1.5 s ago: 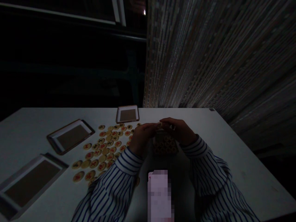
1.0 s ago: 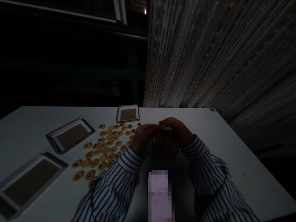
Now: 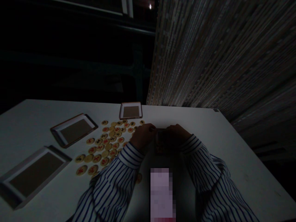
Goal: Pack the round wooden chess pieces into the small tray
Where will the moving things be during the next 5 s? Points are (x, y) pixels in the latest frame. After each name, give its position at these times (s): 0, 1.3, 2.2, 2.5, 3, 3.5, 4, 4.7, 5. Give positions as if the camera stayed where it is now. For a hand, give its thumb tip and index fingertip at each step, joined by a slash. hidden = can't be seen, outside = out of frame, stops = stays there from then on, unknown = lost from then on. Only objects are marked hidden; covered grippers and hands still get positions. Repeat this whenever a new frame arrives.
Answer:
round wooden chess piece: (142, 122) (142, 122) (142, 122) (142, 122) (142, 122) (142, 122) (142, 123) (143, 125) (153, 130)
left hand: (157, 130)/(157, 130) (156, 130)/(156, 130) (110, 139)/(109, 136) (103, 145)/(104, 144) (78, 145)/(75, 139) (99, 140)/(101, 132) (115, 133)/(117, 125) (131, 129)/(135, 129) (150, 131)/(151, 135)
right hand: (165, 137)/(167, 137) (166, 138)/(168, 138) (183, 126)/(179, 123) (176, 129)/(172, 128) (168, 135)/(164, 134) (153, 128)/(151, 127) (143, 125)/(139, 121) (143, 130)/(142, 124) (150, 135)/(150, 127)

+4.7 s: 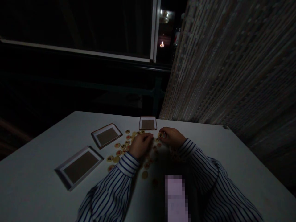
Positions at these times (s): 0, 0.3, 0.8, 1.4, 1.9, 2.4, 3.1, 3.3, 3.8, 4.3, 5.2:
round wooden chess piece: (160, 134) (169, 138) (179, 138) (177, 136) (175, 137) (176, 140) hidden hidden hidden hidden hidden
left hand: (153, 136)/(155, 137) (168, 139)/(168, 143) (179, 137)/(178, 138) (178, 136)/(176, 134) (175, 136)/(174, 136) (172, 139)/(171, 138) (168, 141)/(170, 142) (168, 141)/(169, 141) (168, 140)/(169, 140) (167, 139)/(168, 139) (163, 135)/(163, 135)
right hand: (160, 138)/(159, 133) (167, 142)/(167, 136) (177, 141)/(177, 136) (180, 136)/(178, 136) (176, 141)/(174, 138) (175, 143)/(172, 141) (174, 148)/(176, 148) stops

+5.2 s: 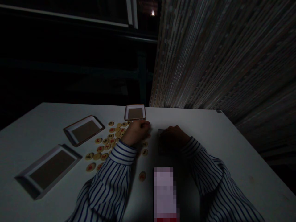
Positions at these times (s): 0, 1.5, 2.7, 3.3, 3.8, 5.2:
left hand: (150, 126)/(150, 125) (127, 125)/(131, 123) (161, 130)/(159, 128) (161, 124)/(161, 123) (160, 125)/(160, 123) (155, 128)/(154, 129)
right hand: (165, 140)/(164, 140) (139, 129)/(142, 128) (161, 131)/(159, 128) (164, 127)/(163, 124) (162, 130)/(159, 124) (164, 134)/(166, 133)

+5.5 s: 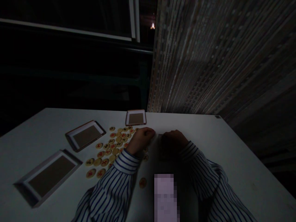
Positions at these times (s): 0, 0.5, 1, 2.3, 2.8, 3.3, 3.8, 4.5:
left hand: (155, 133)/(155, 134) (155, 133)/(155, 134) (156, 133)/(155, 134) (129, 150)/(130, 147) (114, 150)/(115, 148) (102, 152)/(104, 147) (115, 144)/(118, 139) (115, 139)/(118, 136)
right hand: (165, 139)/(167, 139) (164, 141)/(166, 140) (164, 142)/(166, 141) (179, 153)/(177, 151) (179, 155)/(177, 152) (162, 148)/(160, 147) (132, 138)/(130, 136) (127, 138)/(125, 135)

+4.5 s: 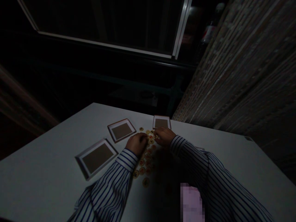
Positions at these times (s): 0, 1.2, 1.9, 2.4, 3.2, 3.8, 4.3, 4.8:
round wooden chess piece: (156, 137) (182, 143) (193, 148) hidden hidden hidden hidden hidden
left hand: (147, 138)/(148, 136) (182, 144)/(181, 143) (194, 150)/(191, 146) (185, 147)/(185, 144) (186, 145)/(184, 142) (186, 146)/(186, 147) (186, 146)/(186, 147) (183, 141)/(183, 140)
right hand: (156, 140)/(154, 136) (184, 146)/(180, 141) (195, 154)/(193, 147) (196, 150)/(194, 146) (194, 151)/(193, 150) (195, 153)/(195, 152) (195, 153)/(194, 152) (207, 145)/(203, 143)

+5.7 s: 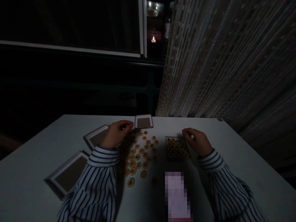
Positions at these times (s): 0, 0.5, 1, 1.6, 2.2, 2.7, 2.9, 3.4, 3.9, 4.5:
round wooden chess piece: hidden hidden hidden hidden (131, 145) (138, 139) (144, 141) (155, 140) (162, 136) (171, 134)
left hand: (133, 125)/(134, 124) (124, 128)/(125, 125) (121, 130)/(122, 126) (117, 146)/(122, 144) (117, 148)/(121, 145) (129, 140)/(130, 138) (138, 139)/(139, 137) (154, 140)/(153, 136) (162, 140)/(162, 133) (172, 135)/(170, 133)
right hand: (185, 133)/(182, 133) (182, 131)/(181, 129) (175, 127)/(174, 126) (134, 146)/(131, 146) (132, 148)/(130, 146) (139, 144)/(136, 139) (146, 146)/(142, 139) (156, 145)/(154, 137) (165, 139)/(164, 136) (174, 138)/(171, 134)

